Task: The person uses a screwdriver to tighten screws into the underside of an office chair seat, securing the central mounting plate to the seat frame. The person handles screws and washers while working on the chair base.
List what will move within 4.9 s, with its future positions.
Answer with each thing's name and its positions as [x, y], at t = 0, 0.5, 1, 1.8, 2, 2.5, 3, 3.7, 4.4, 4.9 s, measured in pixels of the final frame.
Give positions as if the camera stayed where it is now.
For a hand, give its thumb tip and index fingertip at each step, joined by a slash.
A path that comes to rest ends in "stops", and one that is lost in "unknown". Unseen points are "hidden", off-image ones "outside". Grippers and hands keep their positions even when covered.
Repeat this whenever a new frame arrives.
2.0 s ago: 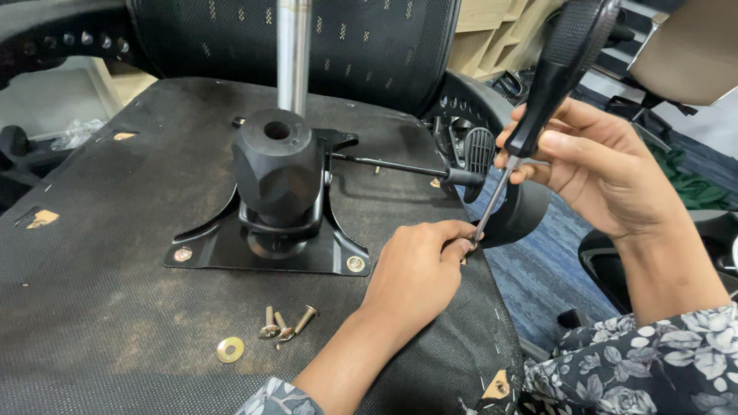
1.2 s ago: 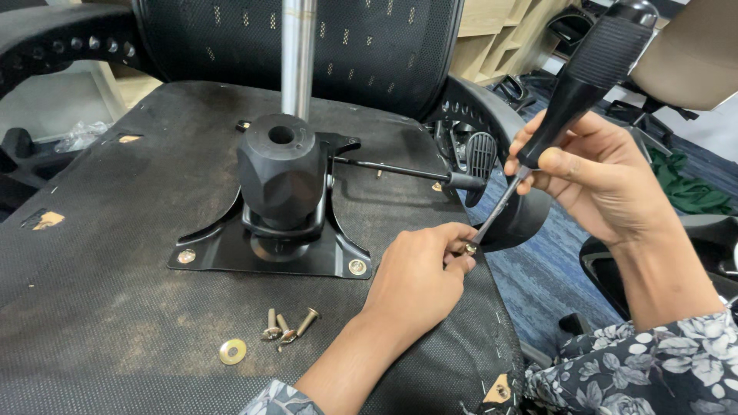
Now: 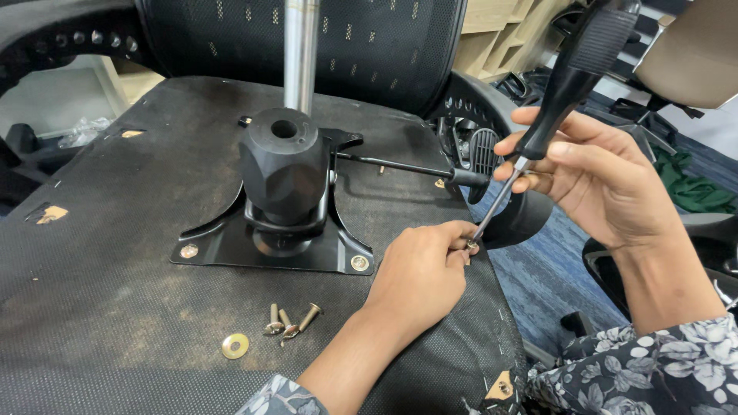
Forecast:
right hand: [556, 146]/[521, 117] [562, 138]/[557, 116] [560, 147]/[544, 120] [551, 139]/[529, 98] [552, 137]/[530, 99] [555, 138]/[534, 102] [554, 137]/[535, 99] [550, 136]/[531, 99] [539, 149]/[532, 129] [549, 144]/[535, 107]

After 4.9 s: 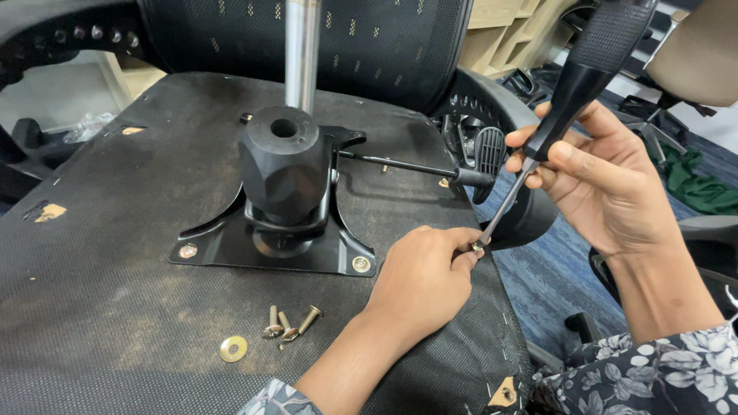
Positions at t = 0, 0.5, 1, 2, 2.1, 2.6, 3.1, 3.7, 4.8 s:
right hand: [559, 146]/[545, 109] [559, 143]/[541, 108] [565, 148]/[530, 112] [556, 150]/[550, 135] [562, 146]/[535, 117] [549, 149]/[541, 124] [562, 144]/[533, 123] [550, 147]/[518, 119] [566, 139]/[530, 113]

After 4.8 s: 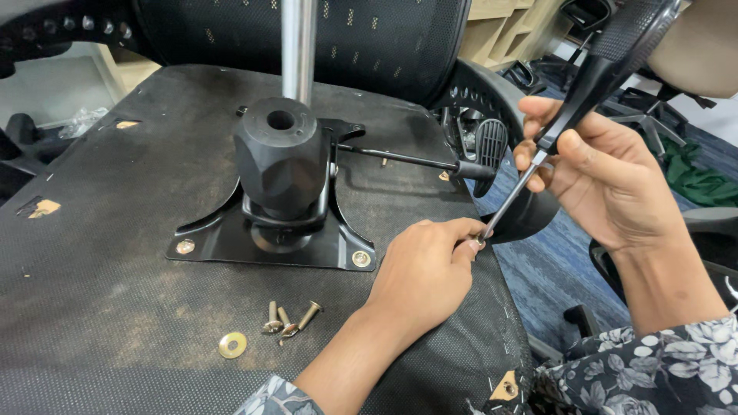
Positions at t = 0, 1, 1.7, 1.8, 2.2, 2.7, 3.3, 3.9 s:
black-handled screwdriver: [564, 120] [562, 120] [543, 118] [545, 122] [559, 127] [559, 126] [555, 129] [558, 131]
right hand: [568, 133]/[532, 106] [567, 136]/[541, 98] [554, 137]/[521, 115] [554, 137]/[522, 115] [554, 153]/[544, 134] [554, 152]/[530, 104] [551, 154]/[541, 129] [560, 155]/[541, 133]

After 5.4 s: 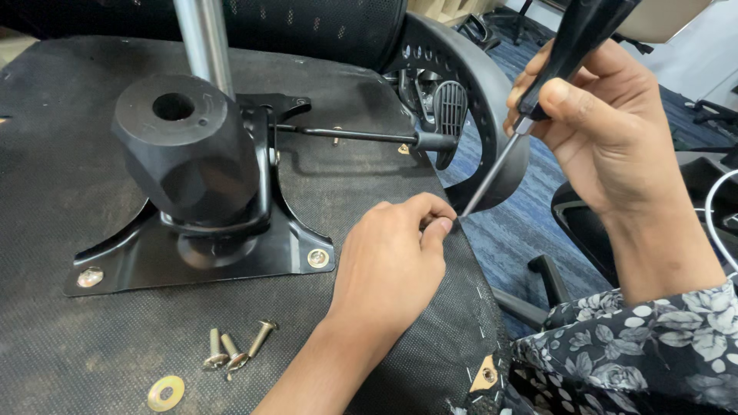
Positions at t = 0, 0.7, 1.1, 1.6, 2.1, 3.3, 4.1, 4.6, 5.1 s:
black-handled screwdriver: [550, 81] [547, 80] [553, 77] [547, 77] [548, 81] [554, 75] [553, 75] [557, 70] [562, 70]
left hand: [443, 222]/[445, 224] [440, 216]/[450, 210] [458, 235]/[438, 211] [464, 232]/[451, 220] [436, 228]/[439, 199] [440, 220]/[453, 213] [452, 234]/[445, 208] [433, 228]/[454, 213] [435, 222]/[446, 208]
right hand: [551, 92]/[540, 80] [551, 93]/[538, 80] [550, 88]/[538, 80] [549, 85]/[535, 78] [548, 90]/[536, 80] [554, 83]/[541, 73] stops

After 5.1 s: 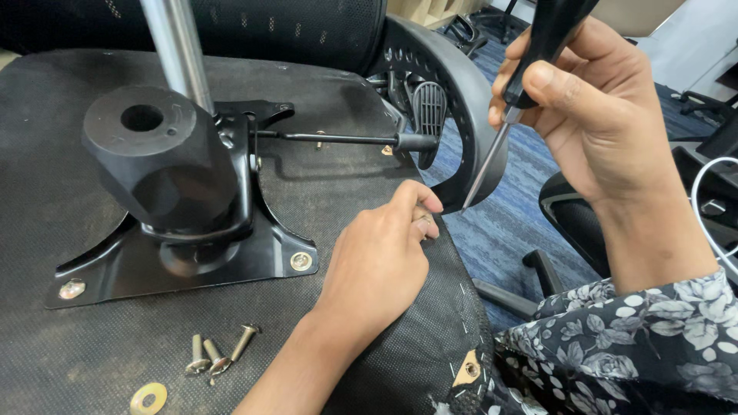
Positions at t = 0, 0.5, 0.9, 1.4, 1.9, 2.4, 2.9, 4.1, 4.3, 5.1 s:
black-handled screwdriver: [535, 67] [532, 68] [543, 66] [558, 43] [542, 46] [509, 58] [506, 69] [515, 97] [527, 99] [522, 89]
metal screw: [422, 218] [422, 219] [428, 222] [429, 229] [430, 226] [427, 227] [432, 224] [441, 220] [439, 221] [432, 227]
left hand: [420, 222]/[430, 207] [423, 222]/[431, 210] [440, 231]/[421, 202] [425, 232]/[432, 208] [427, 224]/[439, 197] [430, 245]/[431, 184] [415, 227]/[440, 196] [441, 230]/[446, 210] [432, 227]/[443, 217] [428, 225]/[444, 212]
right hand: [532, 77]/[521, 65] [533, 79]/[520, 66] [546, 74]/[533, 59] [564, 53]/[549, 33] [543, 54]/[530, 42] [518, 66]/[488, 31] [515, 78]/[482, 35] [503, 134]/[501, 109] [529, 120]/[506, 109] [517, 106]/[513, 90]

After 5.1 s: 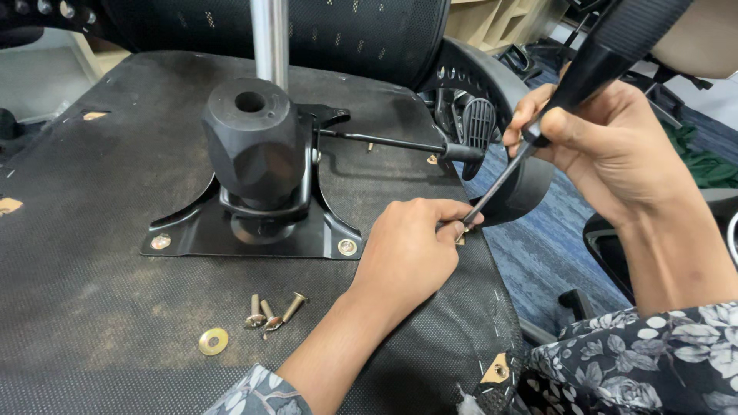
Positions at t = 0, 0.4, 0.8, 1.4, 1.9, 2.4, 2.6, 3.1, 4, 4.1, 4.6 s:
black-handled screwdriver: [557, 110] [540, 112] [541, 110] [538, 104] [535, 95] [546, 104] [535, 101] [536, 109] [522, 98] [524, 99] [540, 111]
left hand: [460, 226]/[476, 217] [455, 227]/[475, 220] [465, 229]/[472, 216] [466, 230]/[473, 218] [462, 230]/[471, 222] [458, 237]/[467, 221] [454, 235]/[469, 220] [439, 230]/[465, 198] [471, 204]/[474, 197] [471, 204]/[475, 196] [482, 208]/[486, 196]
right hand: [551, 123]/[549, 110] [562, 117]/[525, 81] [538, 126]/[522, 108] [550, 117]/[523, 92] [553, 108]/[516, 74] [541, 118]/[528, 99] [548, 118]/[509, 87] [521, 130]/[520, 104] [543, 108]/[507, 84] [541, 114]/[505, 89] [525, 130]/[530, 91]

